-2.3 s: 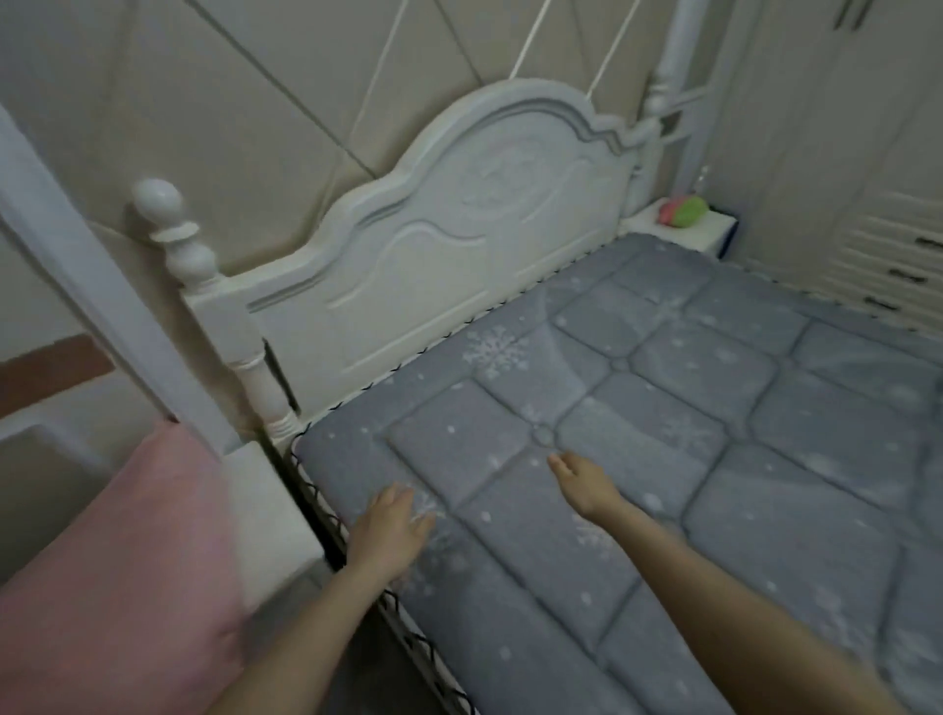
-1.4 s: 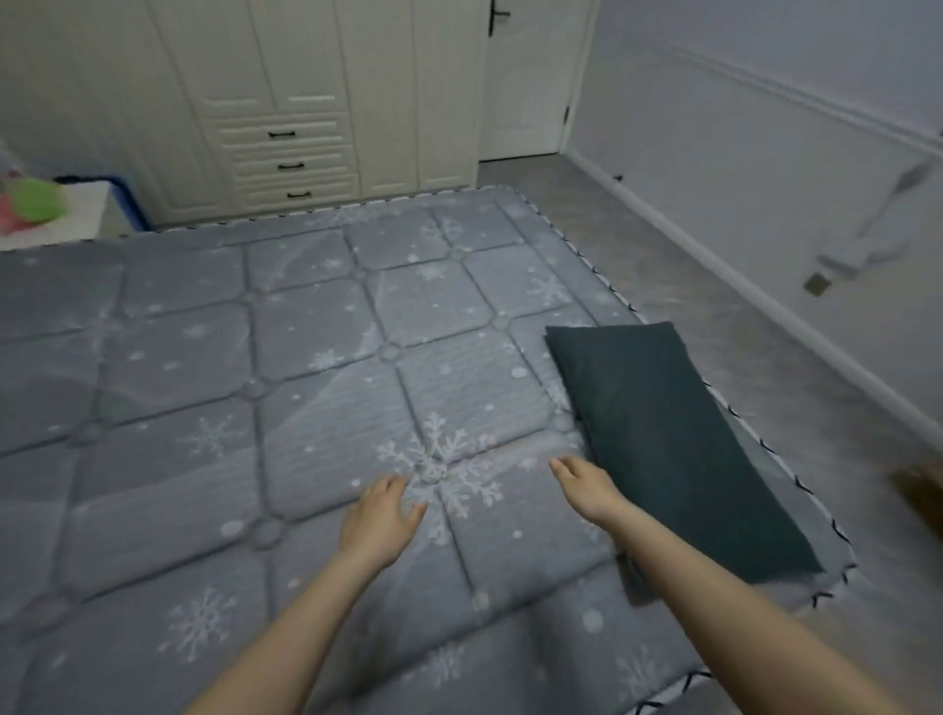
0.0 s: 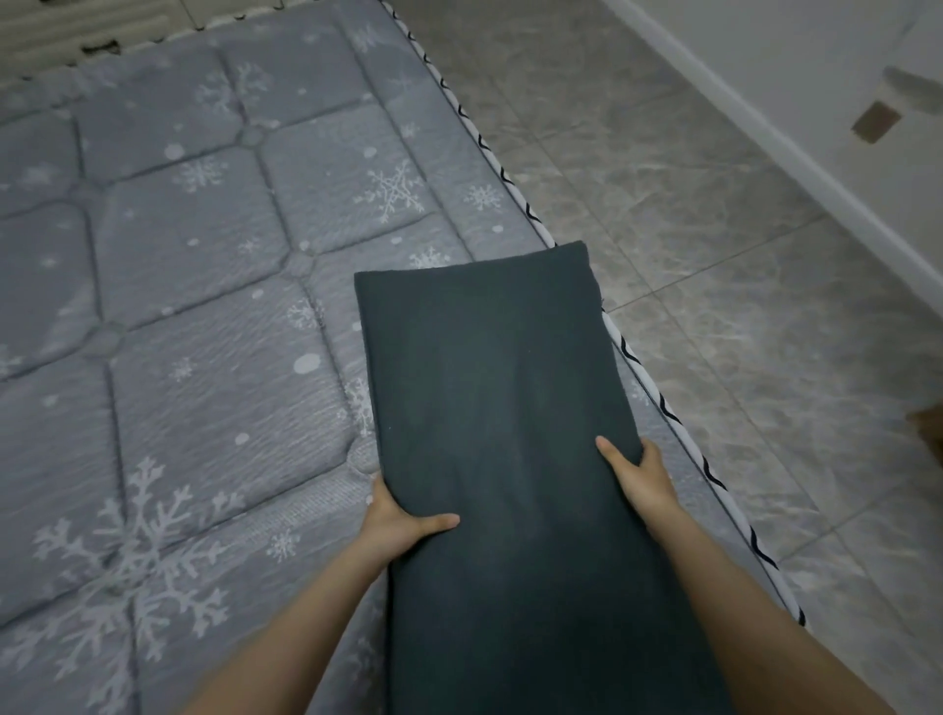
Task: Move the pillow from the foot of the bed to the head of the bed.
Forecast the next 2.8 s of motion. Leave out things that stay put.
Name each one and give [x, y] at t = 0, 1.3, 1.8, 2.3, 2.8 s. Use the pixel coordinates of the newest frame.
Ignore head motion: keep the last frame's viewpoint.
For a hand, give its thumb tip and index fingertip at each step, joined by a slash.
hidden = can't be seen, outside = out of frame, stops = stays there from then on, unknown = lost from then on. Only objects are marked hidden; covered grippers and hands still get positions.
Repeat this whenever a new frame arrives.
dark green pillow: [516, 501] outside outside outside hidden
left hand: [463, 516]/[403, 474] outside unknown
right hand: [596, 438]/[627, 440] outside outside unknown

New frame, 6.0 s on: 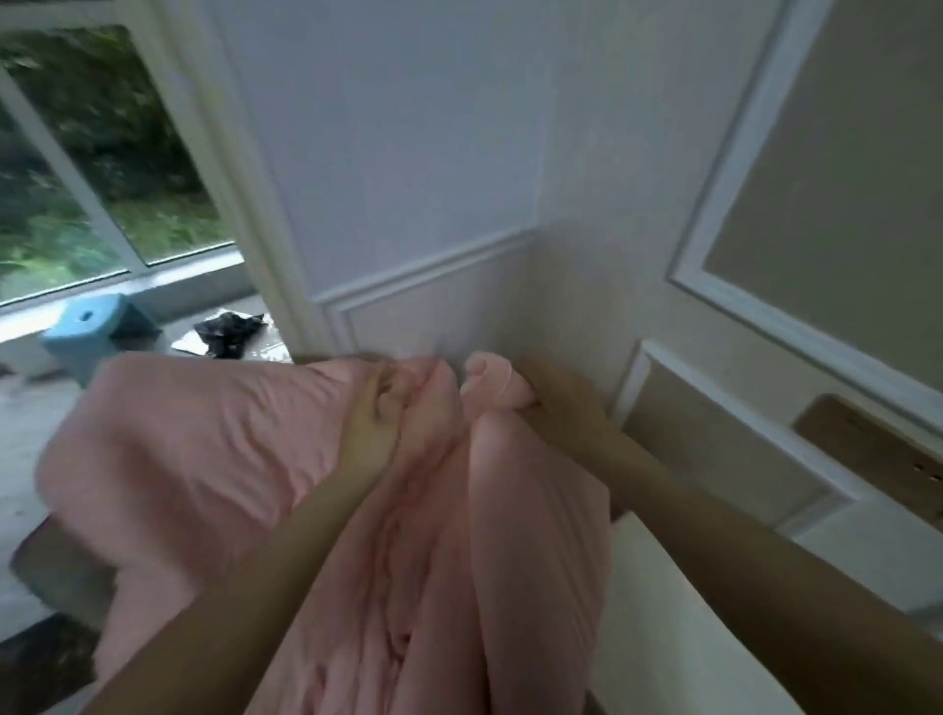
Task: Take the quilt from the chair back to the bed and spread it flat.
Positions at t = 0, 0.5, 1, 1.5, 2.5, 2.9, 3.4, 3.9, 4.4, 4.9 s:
pink quilt: [413, 531] [231, 558] [269, 483] [280, 500] [265, 524] [116, 615] hidden hidden hidden hidden
left hand: [386, 383]/[389, 355] outside [226, 430]/[111, 466] [222, 453]/[173, 463] [191, 481]/[148, 483] outside unknown
right hand: [499, 391]/[497, 368] [91, 361]/[100, 349] [151, 408]/[143, 361] [160, 417]/[159, 386] [91, 437]/[74, 395] outside unknown

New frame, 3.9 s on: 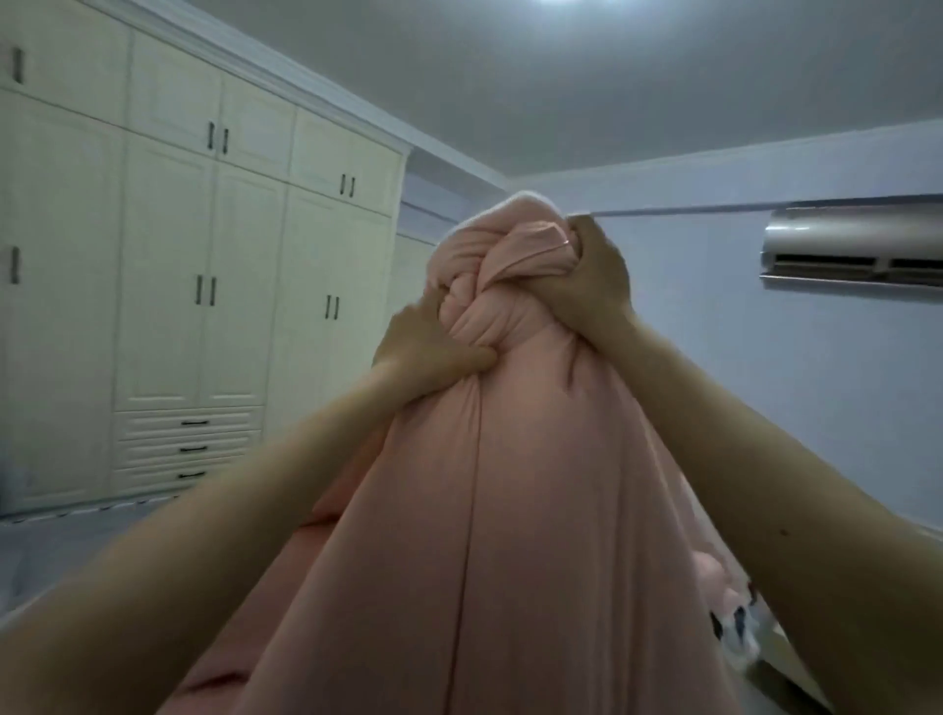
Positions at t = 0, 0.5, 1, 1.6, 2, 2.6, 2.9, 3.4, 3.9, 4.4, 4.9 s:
pink quilt: [494, 516] [316, 656] [351, 713] outside outside outside outside outside outside outside outside
left hand: [493, 353]/[459, 304] [342, 628]/[302, 604] [351, 679]/[295, 673] [330, 671]/[255, 667] outside outside outside outside outside unknown
right hand: [511, 265]/[546, 245] [437, 554]/[440, 524] [448, 582]/[437, 558] [412, 623]/[411, 607] [453, 641]/[455, 635] [497, 668]/[489, 669] [471, 705]/[452, 673] [414, 697]/[410, 711] outside unknown

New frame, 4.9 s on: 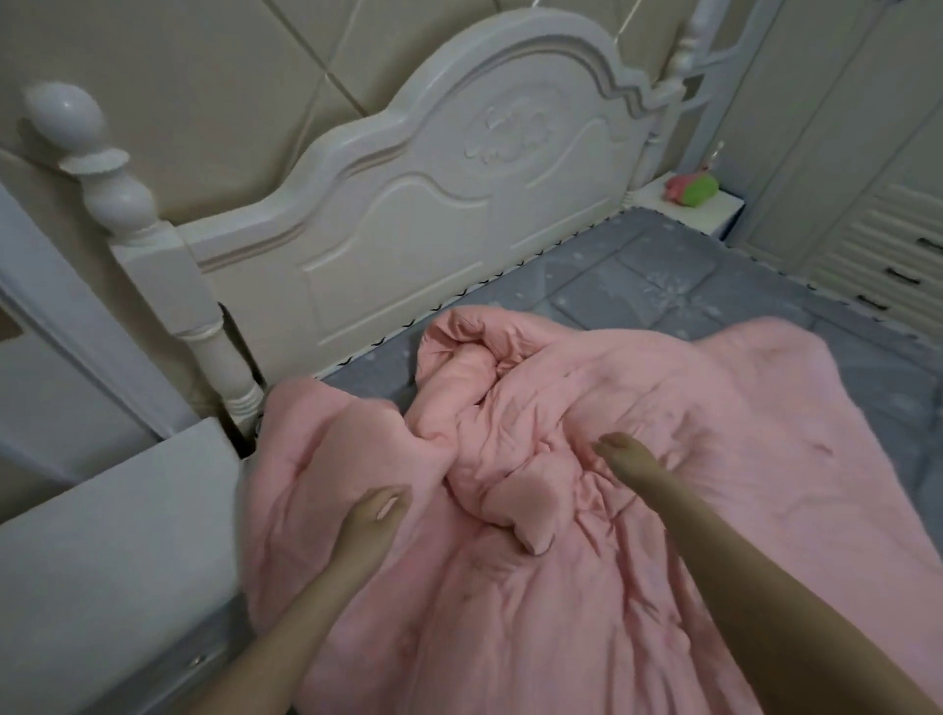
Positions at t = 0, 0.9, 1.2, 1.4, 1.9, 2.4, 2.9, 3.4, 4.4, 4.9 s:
pink quilt: [575, 509] [558, 517] [595, 529] [661, 565] outside outside outside outside outside outside
left hand: [403, 501]/[411, 492] [473, 635]/[434, 608] [477, 617]/[470, 615] [594, 585]/[593, 591] outside unknown
right hand: [591, 444]/[595, 451] [535, 533]/[541, 531] [643, 518]/[645, 531] [851, 532]/[837, 535] unknown

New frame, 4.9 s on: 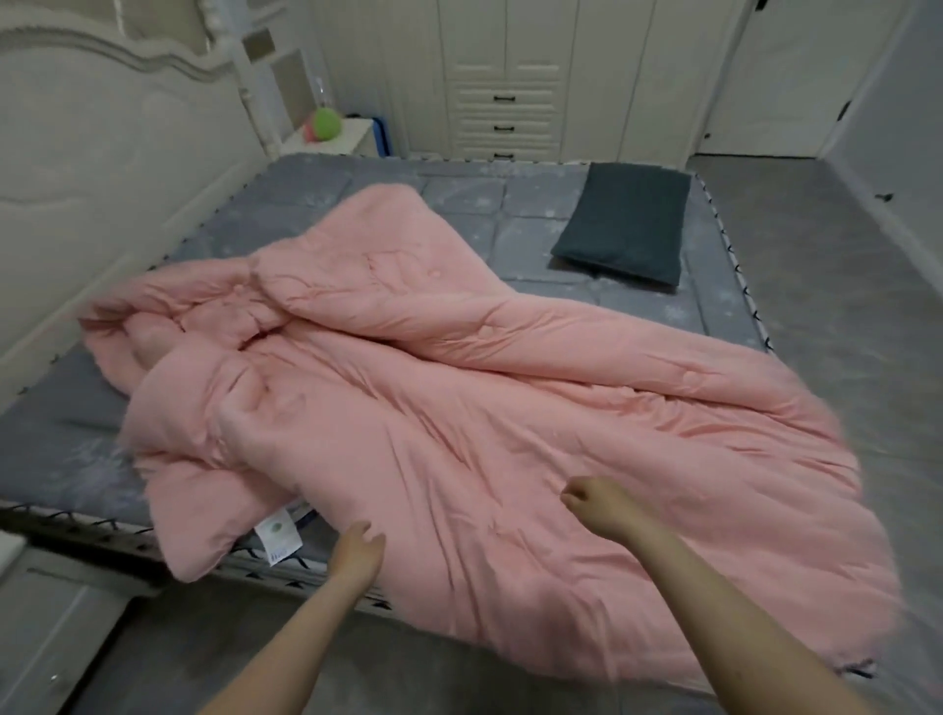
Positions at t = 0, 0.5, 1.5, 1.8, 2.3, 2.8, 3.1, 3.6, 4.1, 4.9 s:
pink quilt: [435, 413] [336, 380] [219, 344] [190, 327] [24, 342] outside outside [33, 366] [419, 388] [419, 388]
left hand: [379, 538]/[370, 527] [142, 573]/[133, 569] [182, 525]/[166, 547] [92, 497]/[101, 501] outside outside outside outside outside [341, 332]/[372, 339]
right hand: [566, 497]/[568, 507] [301, 470]/[308, 474] [202, 432]/[210, 432] [149, 409]/[152, 402] [12, 411]/[8, 380] outside outside outside [29, 322]/[47, 318] [521, 434]/[539, 423]

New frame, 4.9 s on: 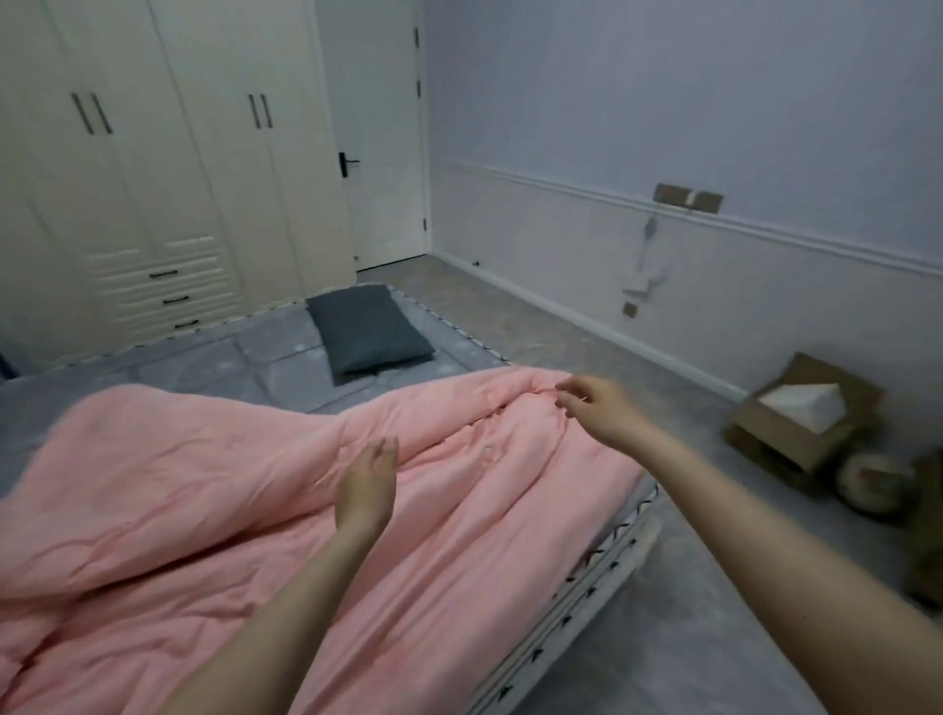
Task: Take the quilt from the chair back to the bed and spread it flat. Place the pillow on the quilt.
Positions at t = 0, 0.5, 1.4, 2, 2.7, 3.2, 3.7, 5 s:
left hand: [396, 438]/[393, 444] [611, 357]/[606, 357] [778, 273]/[770, 280] [691, 191]/[691, 191] [598, 185]/[579, 202] [505, 216]/[489, 232] [440, 262]/[435, 267] [399, 331]/[389, 328]
right hand: [559, 401]/[553, 397] [738, 358]/[733, 359] [891, 279]/[880, 283] [743, 196]/[738, 195] [596, 185]/[586, 191] [489, 234]/[482, 238] [434, 273]/[428, 279] [389, 302]/[383, 302]

